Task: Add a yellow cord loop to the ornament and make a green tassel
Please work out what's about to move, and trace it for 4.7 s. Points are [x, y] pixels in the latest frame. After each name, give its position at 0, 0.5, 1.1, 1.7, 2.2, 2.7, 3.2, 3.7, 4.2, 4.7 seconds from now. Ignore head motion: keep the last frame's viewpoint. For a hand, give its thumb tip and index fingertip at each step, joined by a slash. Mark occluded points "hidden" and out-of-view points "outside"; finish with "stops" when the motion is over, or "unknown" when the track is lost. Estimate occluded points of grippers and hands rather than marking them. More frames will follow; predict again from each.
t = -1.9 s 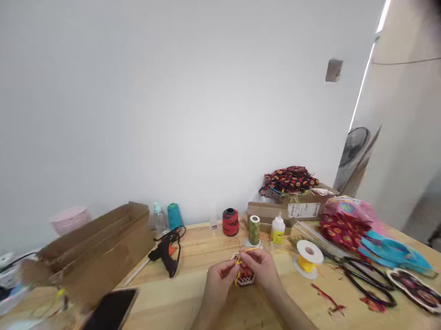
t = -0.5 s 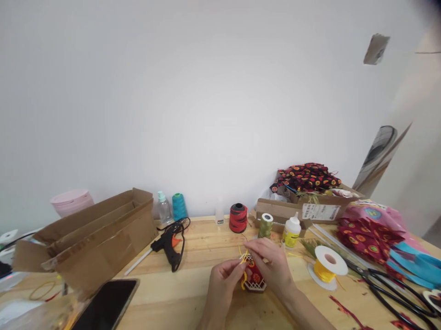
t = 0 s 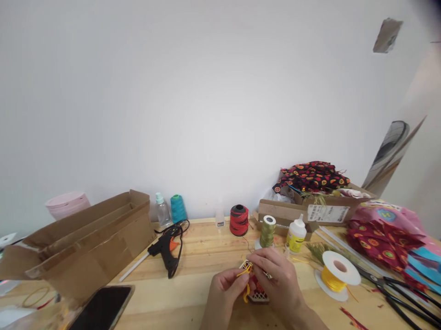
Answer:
left hand: [248, 274]/[254, 289] [242, 269]/[249, 283] [245, 270]/[251, 290] [244, 269]/[255, 286] [246, 271]/[253, 286] [240, 263]/[248, 264] [246, 268]/[254, 277] [246, 274]/[257, 269] [251, 279]/[258, 269] [250, 280]/[254, 270]
right hand: [256, 262]/[246, 260] [253, 259]/[246, 258] [244, 266]/[240, 266] [247, 263]/[247, 277] [249, 259]/[250, 274] [248, 266]/[241, 262] [249, 269]/[245, 269] [249, 264]/[247, 270] [249, 269]/[247, 274] [249, 272]/[249, 279]

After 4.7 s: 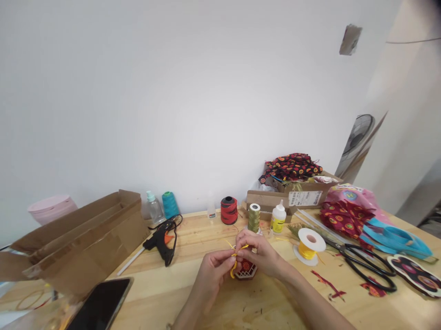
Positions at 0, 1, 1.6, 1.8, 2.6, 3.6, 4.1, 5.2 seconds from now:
left hand: [238, 258]/[241, 250] [235, 256]/[240, 254] [237, 257]/[241, 257] [237, 258]/[240, 258] [235, 255]/[239, 257] [235, 255]/[240, 259] [237, 258]/[238, 263] [238, 257]/[240, 258]

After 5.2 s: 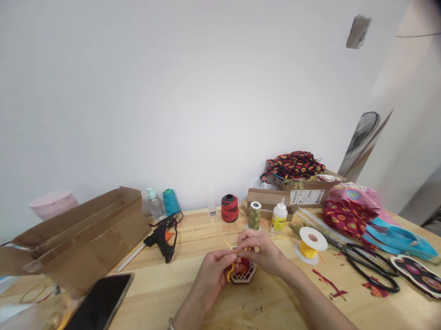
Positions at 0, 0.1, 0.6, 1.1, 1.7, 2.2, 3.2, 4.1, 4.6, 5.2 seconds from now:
yellow cord piece: [234, 258] [234, 257] [231, 250] [236, 248] [235, 246] [234, 245] [236, 245] [235, 263] [234, 263] [230, 254]
left hand: [238, 255]/[240, 256] [238, 254]/[239, 256] [237, 251]/[241, 247] [237, 250]/[240, 246] [234, 247]/[238, 244] [241, 252]/[245, 255] [238, 251]/[240, 246] [238, 259]/[240, 270] [237, 257]/[239, 269] [233, 250]/[236, 262]
right hand: [238, 253]/[234, 255] [238, 251]/[234, 253] [234, 248]/[231, 248] [236, 240]/[237, 247] [236, 239]/[236, 247] [233, 246]/[235, 252] [234, 248]/[235, 249] [236, 256]/[237, 260] stops

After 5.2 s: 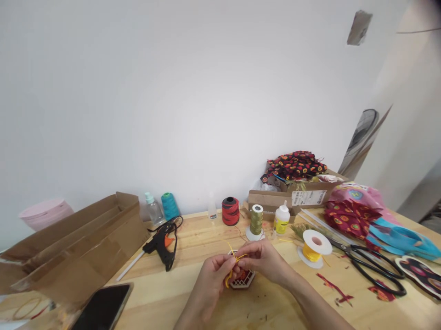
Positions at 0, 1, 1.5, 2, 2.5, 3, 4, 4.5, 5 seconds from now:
yellow cord piece: [234, 262] [235, 258] [232, 262] [241, 267] [242, 263] [242, 265] [234, 257] [240, 262] [244, 268]
left hand: [236, 257]/[239, 270] [242, 263]/[243, 275] [233, 255]/[237, 270] [237, 266]/[238, 275] [237, 263]/[238, 271] [238, 264]/[240, 271] [231, 257]/[235, 265] [236, 262]/[238, 273] [242, 271]/[245, 276]
right hand: [238, 264]/[235, 262] [232, 258]/[234, 267] [241, 269]/[235, 269] [240, 267]/[240, 273] [241, 260]/[239, 259] [242, 257]/[239, 258] [236, 261]/[236, 269] [242, 260]/[241, 266] [244, 258]/[244, 265]

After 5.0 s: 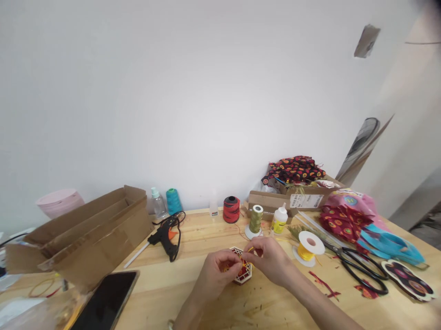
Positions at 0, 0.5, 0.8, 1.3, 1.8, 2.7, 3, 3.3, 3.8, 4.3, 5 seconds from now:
yellow cord piece: [244, 261] [233, 253] [231, 250] [232, 254] [239, 254] [240, 255] [240, 255] [241, 253] [241, 250] [239, 255] [239, 251]
left hand: [243, 264]/[245, 269] [237, 251]/[239, 258] [233, 246]/[235, 258] [235, 251]/[233, 269] [239, 251]/[239, 264] [240, 252]/[242, 264] [240, 251]/[244, 261] [241, 251]/[242, 258] [241, 251]/[243, 255] [240, 251]/[241, 261] [239, 252]/[241, 257]
right hand: [244, 253]/[244, 259] [237, 249]/[237, 260] [240, 251]/[233, 253] [242, 258]/[238, 260] [241, 252]/[240, 255] [241, 249]/[242, 259] [242, 249]/[241, 257] stops

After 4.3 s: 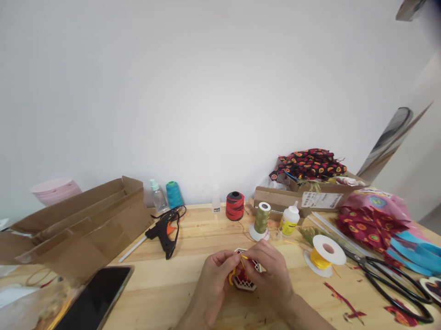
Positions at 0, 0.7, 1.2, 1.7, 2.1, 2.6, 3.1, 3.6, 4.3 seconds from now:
red ornament with wooden lattice frame: [245, 272] [243, 271] [245, 272] [245, 271] [245, 272] [241, 265] [240, 263] [246, 268] [244, 272]
right hand: [247, 256]/[241, 260] [244, 256]/[238, 260] [246, 255]/[244, 264] [243, 258]/[244, 257] [246, 262]/[242, 272] [243, 258]/[245, 267] [243, 255]/[244, 263] [240, 248]/[245, 257] [239, 252]/[241, 262]

